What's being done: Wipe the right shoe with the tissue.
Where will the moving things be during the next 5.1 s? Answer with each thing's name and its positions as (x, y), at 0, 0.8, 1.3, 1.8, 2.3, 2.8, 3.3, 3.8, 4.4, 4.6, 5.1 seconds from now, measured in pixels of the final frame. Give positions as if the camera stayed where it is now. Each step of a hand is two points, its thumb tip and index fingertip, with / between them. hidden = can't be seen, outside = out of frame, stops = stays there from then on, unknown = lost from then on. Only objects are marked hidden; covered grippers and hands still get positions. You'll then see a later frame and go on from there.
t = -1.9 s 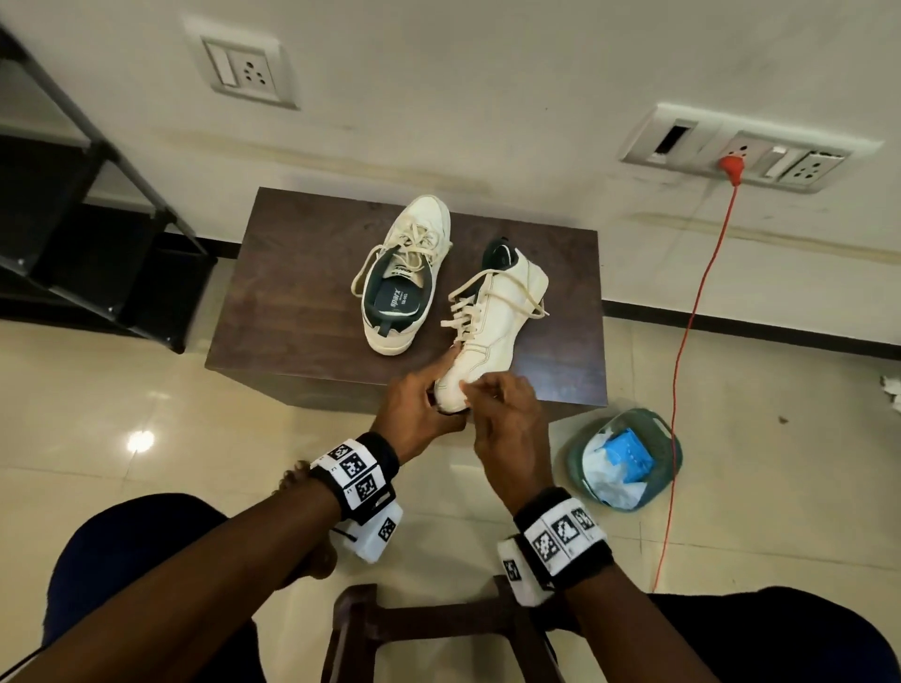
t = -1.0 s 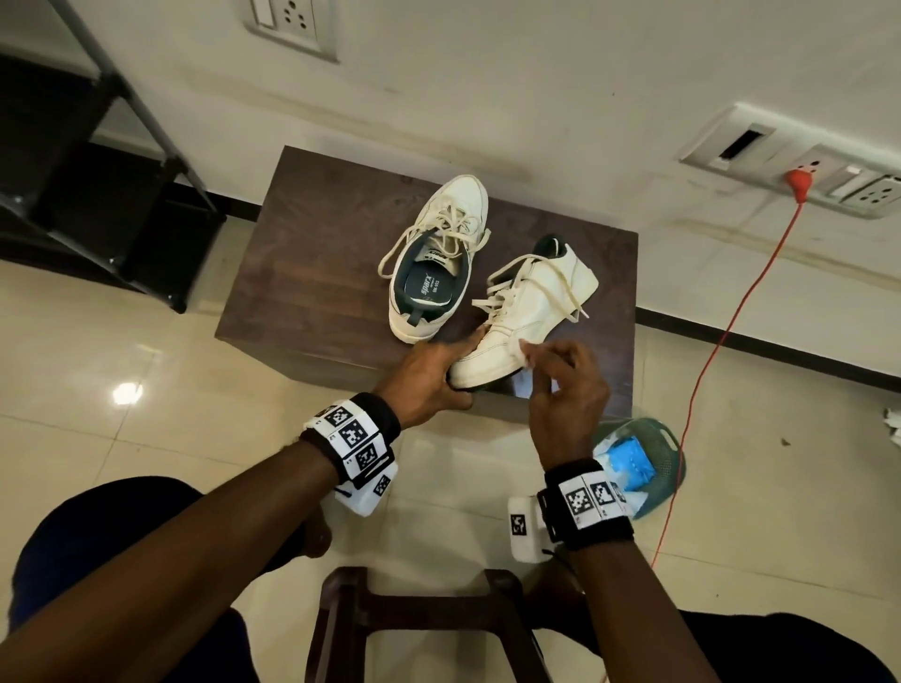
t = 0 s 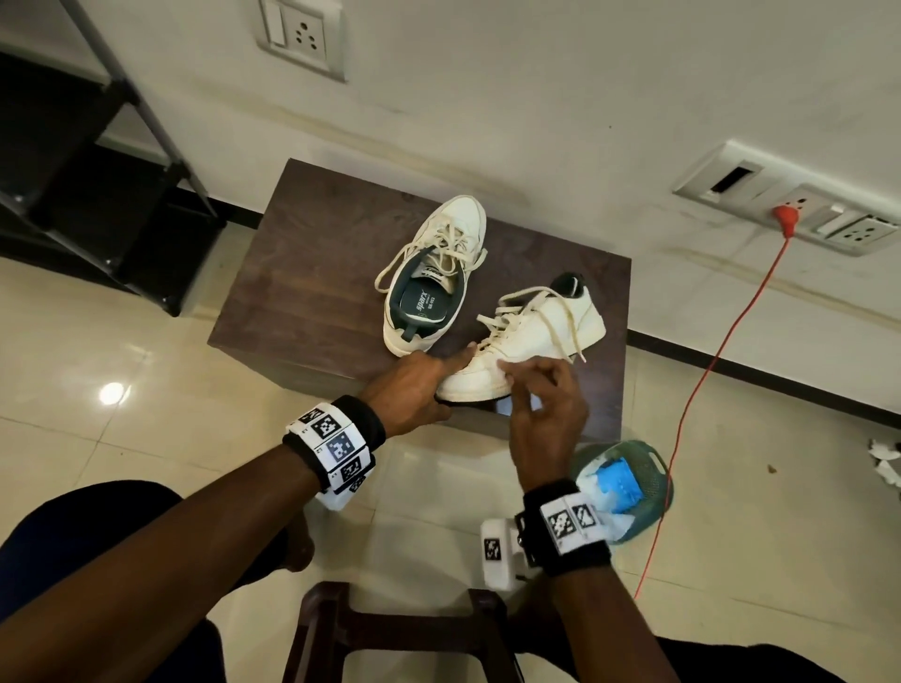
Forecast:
white sneaker with green lining: (529, 341) (545, 372) (541, 366) (540, 347) (536, 334) (555, 352) (546, 366) (553, 370) stops
crumpled white tissue: (503, 373) (497, 381) (538, 367) (543, 374) (535, 366) (549, 393) (566, 439) (597, 443) (598, 451) (592, 449) (583, 449)
left hand: (449, 410)/(472, 342) (486, 417)/(480, 364) (496, 405)/(485, 358) (495, 384)/(475, 363) (488, 375)/(471, 364) (509, 404)/(484, 350) (484, 425)/(473, 360) (571, 408)/(566, 399) (597, 389)/(598, 382) (597, 353)/(597, 345) (496, 338)/(485, 339)
right hand: (516, 379)/(506, 366) (516, 396)/(505, 377) (549, 393)/(543, 366) (555, 386)/(547, 371) (547, 378)/(541, 362) (561, 401)/(559, 386) (572, 447)/(585, 432) (597, 459)/(611, 440) (599, 466)/(608, 448) (592, 464)/(600, 447) (584, 462)/(592, 444)

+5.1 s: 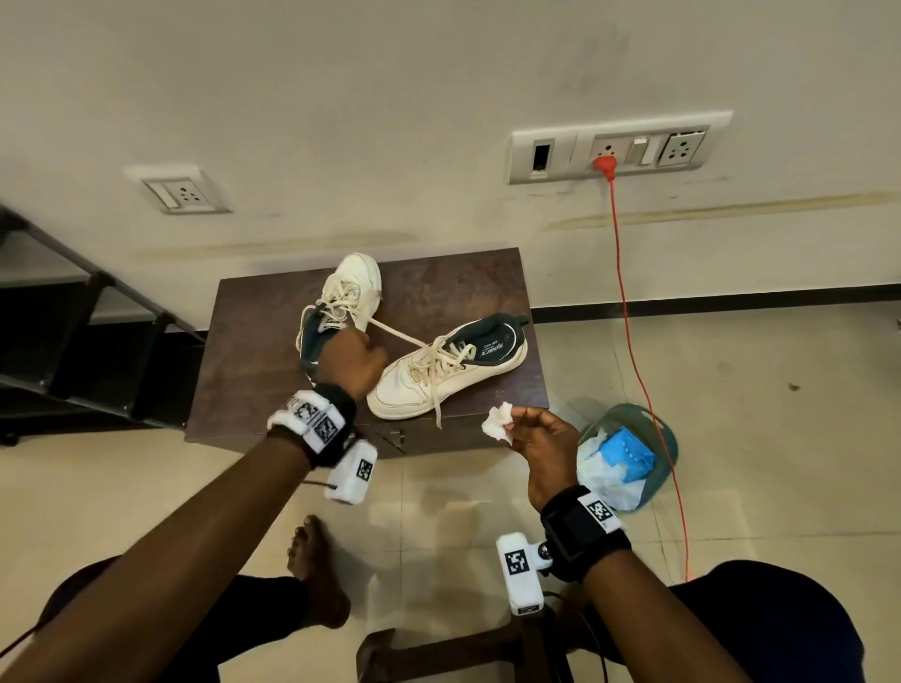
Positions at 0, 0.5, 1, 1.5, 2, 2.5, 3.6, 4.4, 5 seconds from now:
white sneaker with green lining: (448, 368) (448, 368) (448, 368) (448, 368) (454, 360) (433, 365) (433, 381) (432, 385) (428, 377)
crumpled white tissue: (498, 423) (492, 425) (489, 423) (491, 407) (460, 391) (417, 376) (445, 356) (461, 353) (474, 351)
left hand: (380, 355)/(379, 359) (443, 395)/(419, 404) (383, 323)/(388, 319) (422, 448)/(407, 376) (423, 427)/(406, 371) (404, 430)/(396, 372) (407, 445)/(396, 381) (400, 442)/(398, 381) (400, 434)/(394, 371)
right hand: (504, 434)/(506, 416) (499, 436)/(502, 417) (497, 432)/(500, 414) (507, 404)/(504, 398) (461, 397)/(472, 376) (425, 383)/(418, 372) (451, 383)/(443, 363) (464, 379)/(457, 362) (489, 377)/(475, 350)

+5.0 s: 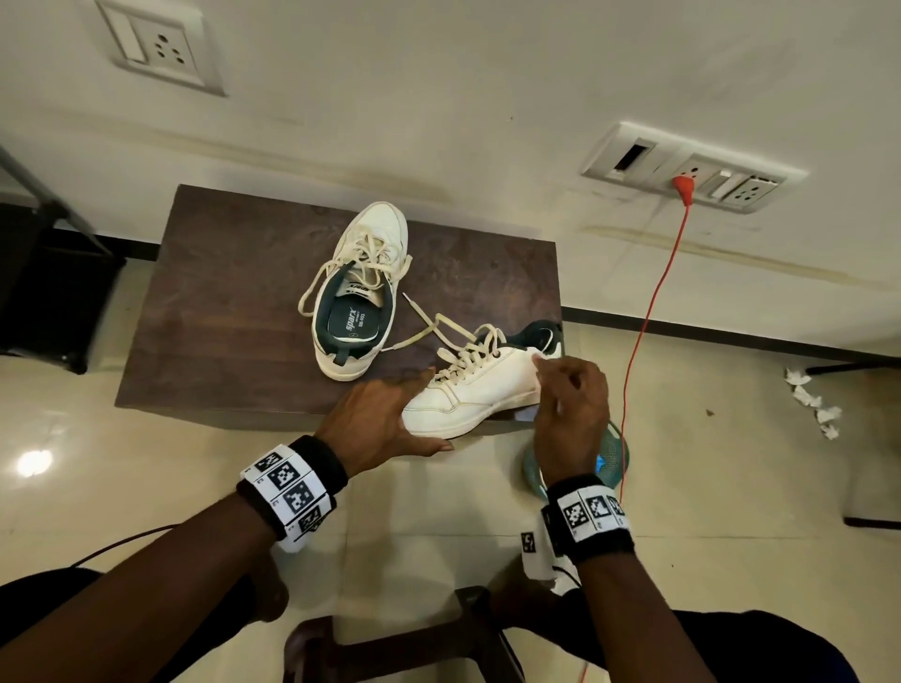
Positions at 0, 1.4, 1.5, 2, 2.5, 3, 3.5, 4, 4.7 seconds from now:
white sneaker with green lining: (481, 382) (473, 347) (476, 345) (474, 343) (474, 342) (483, 343) stops
crumpled white tissue: (536, 360) (500, 359) (470, 373) (465, 378) (472, 377) (488, 359) (518, 315) (511, 327) (547, 346)
left hand: (451, 447)/(435, 364) (452, 406)/(442, 359) (451, 402)/(442, 353) (445, 401)/(435, 374) (448, 398)/(438, 374) (451, 400)/(443, 378) (461, 410)/(451, 376) (462, 414)/(454, 356) (448, 402)/(444, 371)
right hand: (547, 393)/(540, 361) (512, 368)/(504, 355) (484, 388)/(477, 373) (483, 393)/(472, 378) (491, 389)/(481, 375) (503, 374)/(493, 357) (533, 328)/(519, 313) (520, 344)/(510, 328) (554, 355)/(552, 339)

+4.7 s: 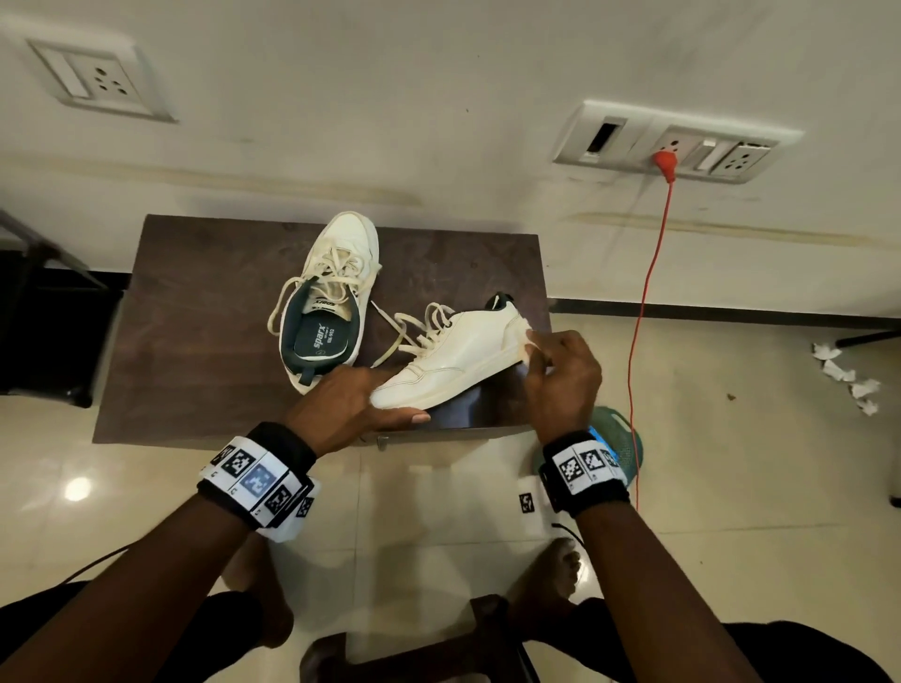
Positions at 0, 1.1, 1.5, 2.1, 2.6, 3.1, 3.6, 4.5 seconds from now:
white sneaker with green lining: (458, 355) (459, 355) (466, 355) (450, 362) (453, 360) (450, 362) (449, 377) (456, 394)
crumpled white tissue: (528, 346) (493, 372) (538, 344) (547, 363) (544, 330) (538, 329) (529, 333) (553, 380)
left hand: (421, 415)/(418, 382) (419, 410)/(414, 372) (433, 418)/(417, 364) (505, 393)/(509, 314) (507, 392)/(500, 317) (508, 399)/(497, 325) (504, 417)/(505, 340) (491, 447)/(519, 388)
right hand: (535, 356)/(532, 338) (503, 381)/(488, 362) (545, 348)/(538, 331) (554, 379)/(546, 359) (553, 340)/(544, 328) (545, 338)/(533, 325) (544, 345)/(533, 330) (563, 398)/(554, 382)

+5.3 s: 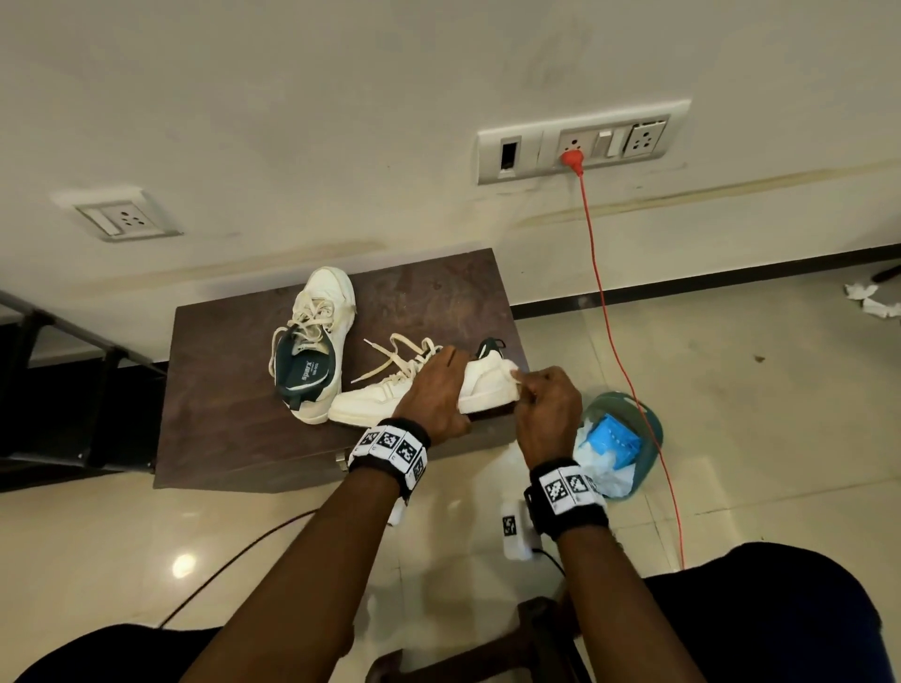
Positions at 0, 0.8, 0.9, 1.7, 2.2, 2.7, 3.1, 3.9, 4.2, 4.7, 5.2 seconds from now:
white sneaker with green lining: (425, 389) (425, 382) (424, 384) (428, 391) (429, 392) (426, 385) (440, 377) (414, 390) (413, 401) (419, 403) (418, 388)
crumpled white tissue: (514, 375) (516, 381) (515, 383) (520, 382) (517, 380) (506, 367) (526, 367) (438, 364) (438, 356) (474, 425) (457, 426)
left hand: (464, 428)/(467, 373) (476, 414)/(464, 362) (476, 416)/(464, 362) (475, 426)/(468, 371) (475, 425)/(469, 374) (474, 420)/(466, 368) (477, 411)/(462, 360) (428, 437)/(407, 366) (418, 451)/(407, 372) (413, 454)/(403, 375) (420, 428)/(402, 371)
right hand: (525, 394)/(516, 378) (529, 393)/(517, 375) (526, 399)/(513, 378) (526, 389)/(518, 375) (529, 387)/(517, 373) (519, 377)/(507, 364) (534, 382)/(528, 358) (459, 374)/(439, 361) (456, 369)/(441, 357) (488, 434)/(475, 419) (421, 462)/(396, 452)

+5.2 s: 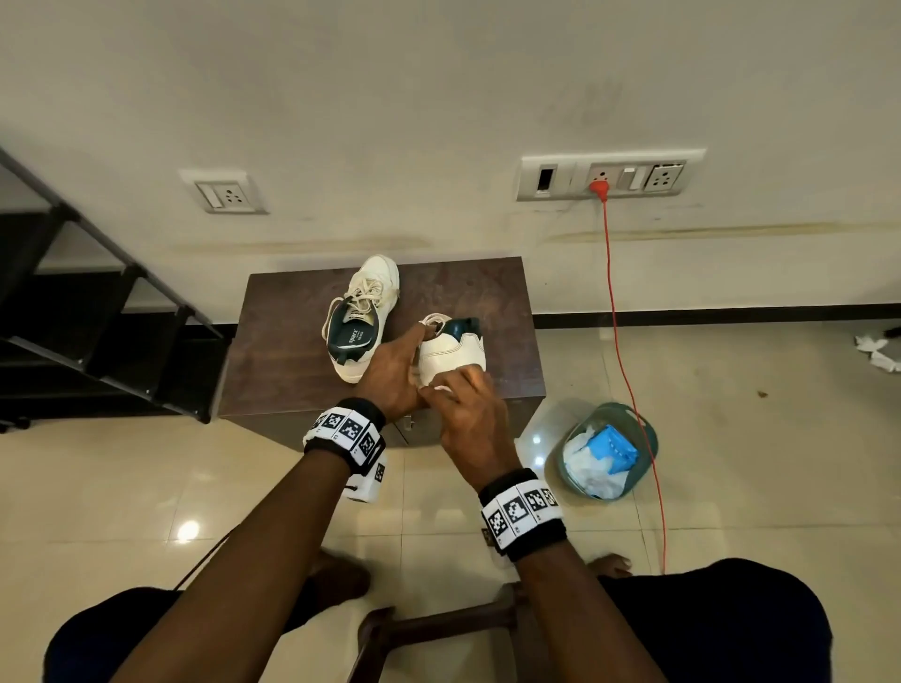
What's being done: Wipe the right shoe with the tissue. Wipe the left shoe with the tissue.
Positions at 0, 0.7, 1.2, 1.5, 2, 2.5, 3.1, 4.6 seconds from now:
white sneaker with green lining: (448, 353) (430, 352) (449, 365) (472, 351) (454, 337) (451, 328) stops
white sneaker with green lining: (362, 318) (362, 318) (362, 318) (362, 318) (362, 318) (366, 314) (359, 351) (352, 354)
crumpled white tissue: (476, 381) (457, 377) (493, 376) (512, 390) (484, 386) (469, 405) (422, 422) (329, 368)
left hand: (445, 385)/(437, 338) (432, 393)/(415, 343) (453, 395)/(449, 335) (460, 378)/(479, 322) (439, 383)/(440, 343) (352, 372)/(344, 335) (351, 386)/(343, 377) (303, 349)/(308, 342)
right hand: (445, 402)/(426, 395) (467, 390)/(455, 376) (497, 389)/(490, 373) (505, 399)/(507, 383) (478, 395)/(473, 380) (470, 409)/(475, 397) (427, 428)/(424, 406) (338, 371)/(326, 360)

